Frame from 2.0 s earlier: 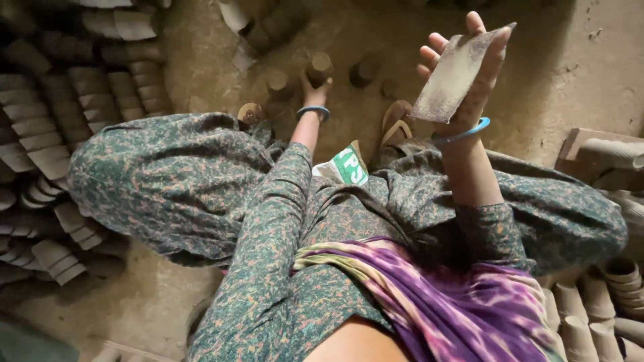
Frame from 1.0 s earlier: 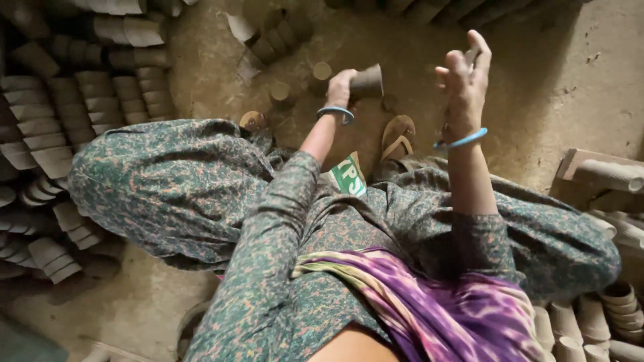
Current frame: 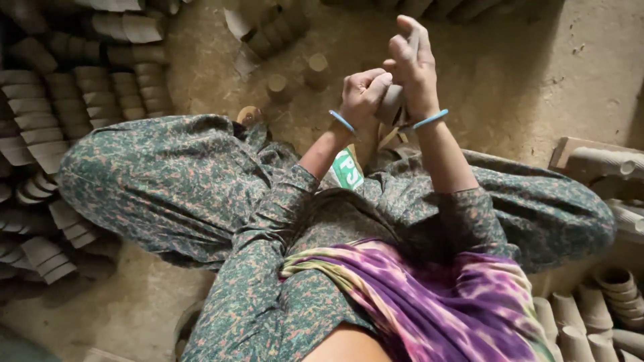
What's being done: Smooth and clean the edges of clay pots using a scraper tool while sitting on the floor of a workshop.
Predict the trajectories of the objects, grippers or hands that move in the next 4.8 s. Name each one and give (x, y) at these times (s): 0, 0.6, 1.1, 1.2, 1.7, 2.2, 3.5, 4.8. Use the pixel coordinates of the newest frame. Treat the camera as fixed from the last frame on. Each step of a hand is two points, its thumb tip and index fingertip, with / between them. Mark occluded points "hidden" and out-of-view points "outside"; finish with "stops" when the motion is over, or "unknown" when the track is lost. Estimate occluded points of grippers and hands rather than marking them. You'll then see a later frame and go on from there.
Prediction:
sandpaper scraper sheet: (412, 48) (391, 104) (380, 91) (397, 80) (388, 101) (409, 87) (402, 85) (386, 62)
small clay pot: (388, 101) (369, 57) (373, 96) (380, 90) (379, 58) (319, 63) stops
small clay pot: hidden hidden hidden hidden hidden hidden (259, 75) (366, 84)
left hand: (387, 75)/(388, 84) (362, 44)/(360, 40) (386, 75)/(389, 77) (392, 81)/(393, 82) (370, 53)/(369, 55) (338, 68)/(333, 48) (272, 76)/(252, 60) (374, 70)/(378, 75)
right hand: (388, 50)/(399, 21) (427, 54)/(376, 51) (350, 112)/(376, 56) (366, 92)/(397, 42) (423, 60)/(379, 63) (442, 43)/(411, 41) (424, 40)/(396, 38) (361, 73)/(387, 24)

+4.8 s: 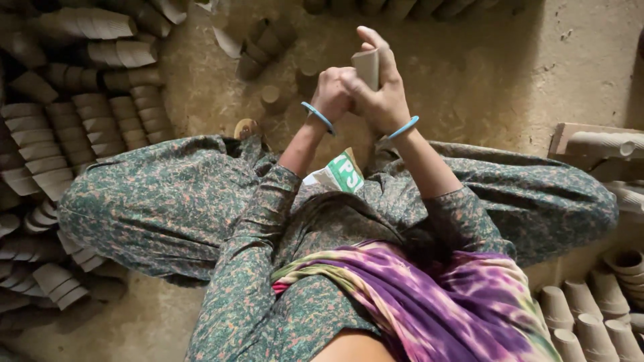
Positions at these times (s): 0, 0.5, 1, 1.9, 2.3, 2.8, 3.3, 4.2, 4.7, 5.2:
sandpaper scraper sheet: (366, 70) (373, 107) (394, 95) (382, 83) (378, 76) (384, 76) (385, 83) (379, 73) (355, 103) (353, 81)
small clay pot: (352, 90) (366, 83) (278, 76) (302, 68) stops
small clay pot: hidden hidden hidden (252, 61) (257, 66) (224, 87) (249, 38) (360, 97) (337, 49) (342, 65)
left hand: (358, 77)/(362, 81) (351, 59)/(358, 62) (288, 60)/(273, 62) (261, 72)/(234, 48) (267, 77)/(242, 53) (228, 73)/(225, 79) (224, 34)/(240, 31) (351, 66)/(360, 80) (323, 40)/(325, 33) (333, 37)/(344, 49)
right hand: (343, 83)/(363, 33) (399, 57)/(353, 61) (426, 50)/(380, 49) (412, 35)/(363, 36) (408, 27)/(360, 31) (416, 27)/(368, 29) (402, 39)/(379, 26) (385, 39)/(371, 32) (391, 45)/(336, 49) (326, 99)/(361, 25)

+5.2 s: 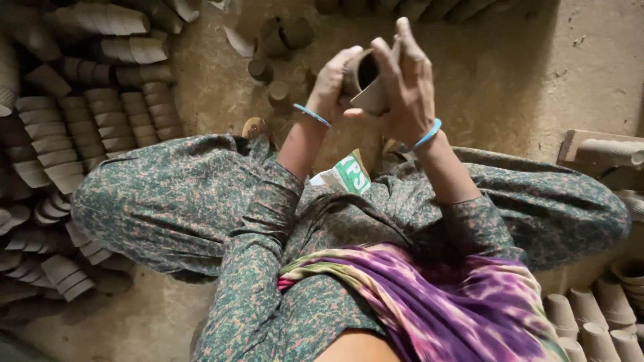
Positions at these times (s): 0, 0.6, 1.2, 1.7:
sandpaper scraper sheet: (376, 90) (392, 69) (408, 100) (403, 99)
small clay pot: (362, 72) (373, 101) (325, 53) (316, 75)
left hand: (355, 44)/(365, 57) (377, 83)/(382, 94) (333, 42)/(322, 29) (337, 74)/(330, 56)
right hand: (348, 107)/(388, 36) (369, 61)/(394, 21) (399, 54)/(406, 50) (390, 61)/(397, 52)

